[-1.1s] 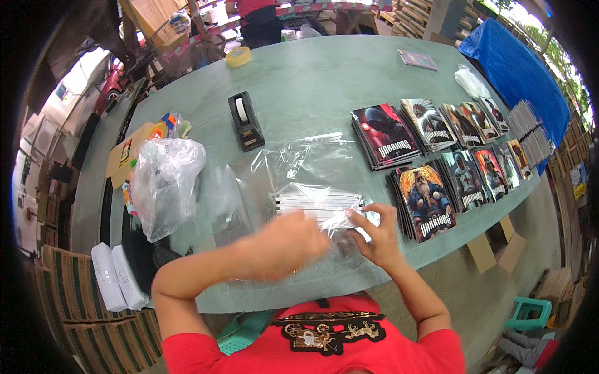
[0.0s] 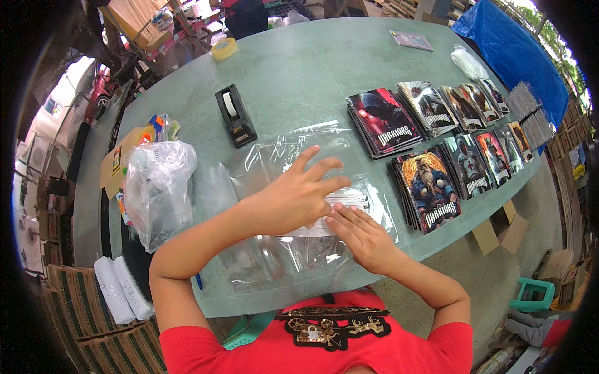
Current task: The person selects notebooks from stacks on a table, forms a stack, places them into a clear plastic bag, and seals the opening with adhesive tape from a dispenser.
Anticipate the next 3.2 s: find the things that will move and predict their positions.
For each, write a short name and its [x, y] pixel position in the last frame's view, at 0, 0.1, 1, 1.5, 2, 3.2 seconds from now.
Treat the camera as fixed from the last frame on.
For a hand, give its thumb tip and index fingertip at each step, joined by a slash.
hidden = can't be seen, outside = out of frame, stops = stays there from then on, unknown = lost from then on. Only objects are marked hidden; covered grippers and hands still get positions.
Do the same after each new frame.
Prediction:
strip of clear adhesive tape: hidden hidden [237, 134] [320, 205] hidden hidden
left hand: [313, 222]/[317, 214] [315, 222]/[319, 213] [238, 134]/[238, 142] [315, 208]/[298, 201] [312, 246]/[307, 228] [310, 243]/[318, 229]
right hand: [345, 243]/[326, 221] [344, 244]/[322, 224] [344, 242]/[323, 226] [341, 236]/[322, 220] [338, 234]/[337, 219] [341, 226]/[339, 220]

